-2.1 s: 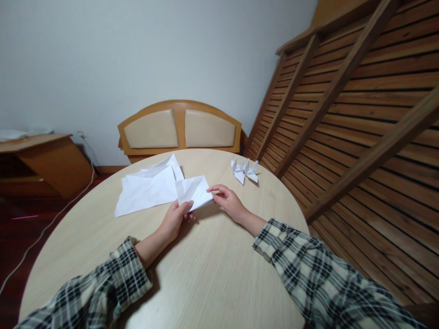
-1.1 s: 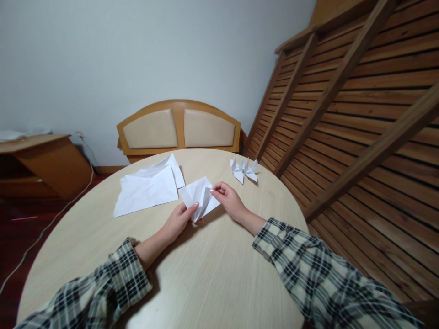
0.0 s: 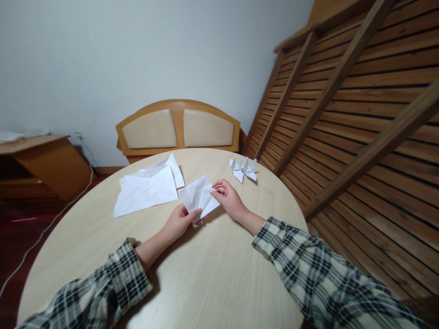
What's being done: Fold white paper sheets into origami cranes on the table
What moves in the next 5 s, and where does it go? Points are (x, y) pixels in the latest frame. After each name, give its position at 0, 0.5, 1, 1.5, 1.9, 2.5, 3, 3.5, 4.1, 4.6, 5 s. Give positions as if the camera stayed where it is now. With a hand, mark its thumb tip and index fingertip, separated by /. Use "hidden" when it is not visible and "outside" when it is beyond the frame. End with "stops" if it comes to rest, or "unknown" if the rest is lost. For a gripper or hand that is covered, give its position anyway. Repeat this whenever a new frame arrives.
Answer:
left hand: (202, 209)/(201, 213) (203, 209)/(202, 212) (205, 210)/(203, 216) (207, 212)/(205, 214) (207, 212)/(206, 215) (207, 214)/(206, 215) (207, 215)/(204, 216) (208, 215)/(206, 214) (204, 217)/(204, 199) (190, 198)/(188, 184) (195, 202)/(197, 191)
right hand: (210, 192)/(213, 188) (211, 190)/(212, 185) (207, 194)/(208, 199) (208, 192)/(209, 196) (206, 196)/(205, 197) (207, 196)/(207, 198) (207, 195)/(207, 197) (208, 194)/(208, 195) (209, 192)/(208, 191) stops

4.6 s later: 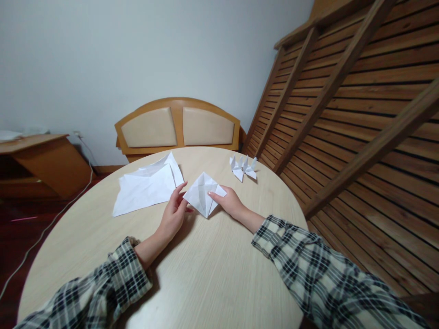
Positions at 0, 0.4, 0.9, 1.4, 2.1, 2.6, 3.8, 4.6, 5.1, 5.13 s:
partly folded white origami paper: (204, 194) (207, 193) (207, 193) (208, 194) (208, 196) (208, 196) (203, 201) (200, 205) stops
left hand: (189, 197)/(187, 183) (194, 201)/(196, 190) (190, 198)/(194, 191) (193, 200)/(195, 198) (196, 207)/(199, 202) (196, 212)/(204, 203) (194, 201)/(191, 202) (192, 199)/(188, 190) stops
right hand: (208, 193)/(208, 193) (209, 192)/(209, 190) (208, 192)/(208, 189) (208, 193)/(208, 189) (209, 192)/(208, 189) (210, 192)/(209, 190) (205, 199)/(202, 196) (202, 209)/(201, 206) stops

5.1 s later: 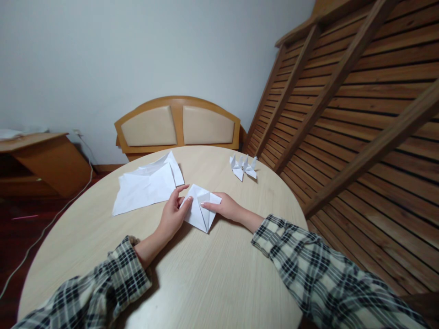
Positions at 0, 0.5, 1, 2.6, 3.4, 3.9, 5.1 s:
partly folded white origami paper: (200, 207) (202, 205) (204, 200) (200, 185) (202, 182) (202, 181) (200, 178)
left hand: (192, 198)/(190, 187) (194, 199)/(190, 187) (188, 195)/(191, 189) (206, 196)/(202, 205) (207, 199)/(205, 211) (208, 200)/(204, 210) (206, 199)/(203, 207)
right hand: (202, 206)/(202, 205) (201, 208)/(201, 202) (203, 201)/(203, 195) (199, 186)/(196, 185) (202, 183)/(200, 181) (199, 186)/(199, 183) (196, 196)/(198, 195)

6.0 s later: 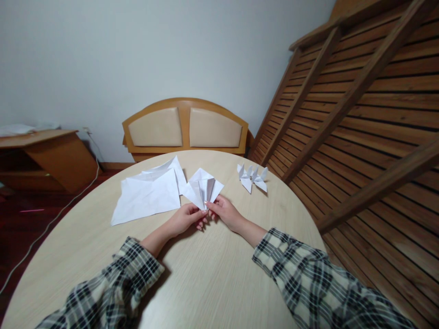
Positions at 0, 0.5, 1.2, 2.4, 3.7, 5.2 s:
partly folded white origami paper: (203, 189) (203, 188) (204, 189) (197, 188) (201, 191) (205, 206)
left hand: (209, 211)/(208, 217) (210, 211)/(206, 218) (209, 204)/(203, 209) (198, 199)/(201, 205) (200, 200)/(201, 207) (195, 201)/(194, 185)
right hand: (203, 204)/(206, 205) (205, 201)/(208, 205) (204, 210)/(206, 214) (204, 203)/(208, 212) (210, 202)/(212, 189) (221, 201)/(208, 194)

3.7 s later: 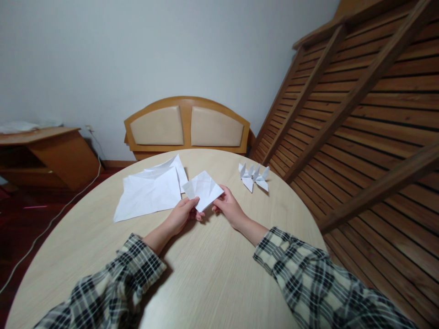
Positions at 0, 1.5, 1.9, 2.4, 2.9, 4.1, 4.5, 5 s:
partly folded white origami paper: (203, 189) (206, 204) stops
left hand: (202, 198)/(203, 205) (197, 199)/(195, 183) (198, 199)/(203, 196) (199, 197)/(204, 196) (197, 195)/(204, 197) (193, 189)/(203, 196) (194, 191)/(204, 197) (202, 198)/(203, 203)
right hand: (212, 200)/(214, 188) (223, 200)/(210, 193) (221, 201)/(210, 195) (218, 202)/(209, 197) (219, 201)/(211, 197) (217, 195)/(223, 204) (216, 195)/(222, 205) (215, 197)/(216, 203)

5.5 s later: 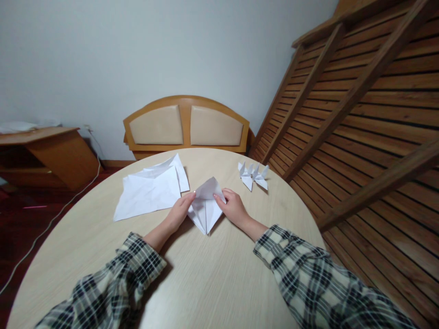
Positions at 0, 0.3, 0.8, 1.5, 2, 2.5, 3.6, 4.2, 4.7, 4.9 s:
left hand: (197, 192)/(203, 199) (191, 189)/(203, 196) (196, 191)/(204, 198) (198, 197)/(200, 198) (198, 194)/(200, 199) (188, 187)/(201, 197) (201, 195)/(204, 199) stops
right hand: (215, 195)/(217, 203) (215, 194)/(221, 203) (216, 194)/(223, 204) (214, 197)/(212, 198) (215, 198)/(212, 199) (216, 194)/(222, 203) (215, 194)/(223, 204) (215, 195)/(222, 203) (215, 191)/(221, 203) (223, 187)/(219, 199)

